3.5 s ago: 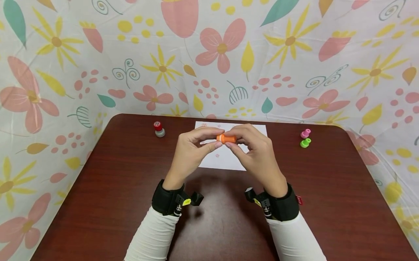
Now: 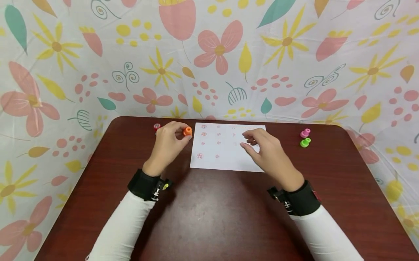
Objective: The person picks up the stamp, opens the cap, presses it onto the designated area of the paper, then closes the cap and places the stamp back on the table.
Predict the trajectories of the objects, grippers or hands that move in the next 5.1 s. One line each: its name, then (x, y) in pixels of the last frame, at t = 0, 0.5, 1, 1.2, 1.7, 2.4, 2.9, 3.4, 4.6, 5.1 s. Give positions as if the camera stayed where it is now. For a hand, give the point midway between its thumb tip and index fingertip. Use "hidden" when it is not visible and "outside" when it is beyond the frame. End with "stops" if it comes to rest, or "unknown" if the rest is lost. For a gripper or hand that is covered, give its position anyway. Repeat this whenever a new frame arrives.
pink stamp: (305, 133) (305, 133) (305, 133) (305, 133) (305, 133) (305, 133) (305, 133) (305, 133) (305, 131) (290, 126)
left hand: (196, 133) (194, 133) (191, 135) (191, 135) (190, 134) (193, 132) (200, 147) (207, 166) (211, 176) (214, 162)
right hand: (249, 141) (283, 142) (306, 131) (309, 127) (310, 124) (314, 123) (315, 126) (315, 131) (310, 131) (292, 128)

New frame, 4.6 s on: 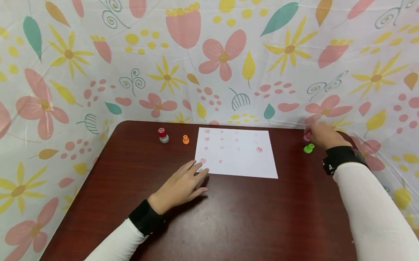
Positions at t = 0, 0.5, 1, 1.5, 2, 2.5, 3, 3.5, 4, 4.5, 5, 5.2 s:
pink stamp: (308, 136) (293, 131) (266, 137) (244, 145) (239, 145) (239, 147) (241, 146) (249, 143) (244, 150) (240, 156) stops
pink stamp cap: hidden hidden hidden (236, 144) (232, 144) (231, 146) (218, 139) (205, 133) (201, 131) stops
left hand: (214, 180) (217, 166) (228, 157) (240, 147) (241, 144) (239, 146) (226, 140) (214, 134) (210, 132) stops
right hand: (313, 137) (296, 133) (270, 140) (248, 147) (245, 147) (243, 150) (245, 148) (252, 146) (249, 151) (246, 157) stops

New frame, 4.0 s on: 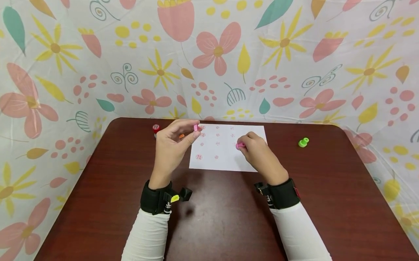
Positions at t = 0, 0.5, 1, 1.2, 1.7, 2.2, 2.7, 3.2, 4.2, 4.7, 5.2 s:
pink stamp: (240, 146) (236, 152) (234, 154) (233, 154) (232, 154) (232, 154) (235, 152) (244, 138) (230, 140) stops
pink stamp cap: (196, 128) (196, 128) (194, 127) (194, 127) (194, 127) (195, 128) (194, 127) (204, 132) (222, 140) stops
left hand: (205, 128) (204, 128) (203, 127) (202, 127) (202, 128) (204, 128) (202, 128) (212, 132) (230, 141) stops
right hand: (244, 147) (242, 152) (240, 154) (239, 154) (240, 154) (241, 153) (241, 151) (247, 140) (234, 143) stops

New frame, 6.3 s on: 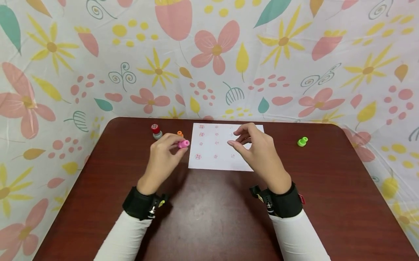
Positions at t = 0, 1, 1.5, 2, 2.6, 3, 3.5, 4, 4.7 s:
pink stamp: (185, 144) (157, 150) stops
green stamp: (302, 141) (302, 141) (302, 141) (302, 141) (302, 141) (304, 141) (303, 141) (302, 140) (282, 133)
left hand: (193, 145) (164, 152) (163, 148) (172, 148) (196, 167) (212, 179) (223, 183) (226, 177) (234, 159)
right hand: (239, 139) (242, 142) (249, 138) (283, 132) (305, 136) (307, 141) (306, 142) (304, 142) (283, 136)

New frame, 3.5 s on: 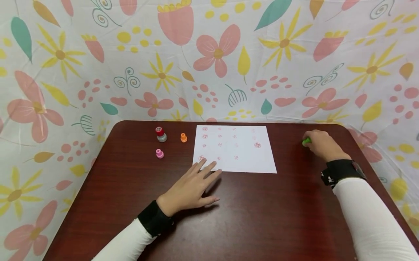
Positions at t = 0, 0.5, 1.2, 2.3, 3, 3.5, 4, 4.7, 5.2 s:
green stamp: (306, 141) (304, 141) (283, 134) (246, 140) (244, 141) (242, 144) (243, 142) (252, 140) (259, 145)
green stamp cap: hidden hidden (278, 135) (240, 140) (237, 142) (236, 144) (235, 141) (222, 135) (216, 132)
left hand: (226, 185) (229, 178) (237, 161) (249, 140) (247, 143) (246, 145) (244, 142) (230, 136) (225, 131)
right hand: (310, 143) (308, 143) (286, 137) (252, 143) (249, 146) (248, 149) (249, 146) (259, 143) (265, 148)

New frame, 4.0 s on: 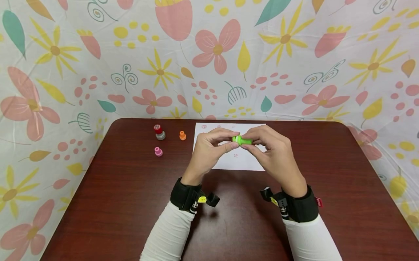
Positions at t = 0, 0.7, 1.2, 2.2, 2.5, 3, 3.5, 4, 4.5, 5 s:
green stamp: (244, 141) (255, 138) (261, 143) (258, 150) (258, 150) (257, 151) (257, 152) (260, 146) (255, 133) (240, 136)
green stamp cap: (235, 139) (221, 133) (215, 130) (211, 129) (212, 129) (213, 130) (216, 131) (212, 129) (219, 132) (225, 134)
left hand: (244, 140) (230, 134) (225, 130) (220, 128) (221, 128) (223, 130) (225, 131) (222, 128) (228, 132) (234, 135)
right hand: (249, 144) (259, 141) (265, 146) (263, 152) (263, 152) (265, 153) (264, 153) (264, 147) (260, 135) (246, 139)

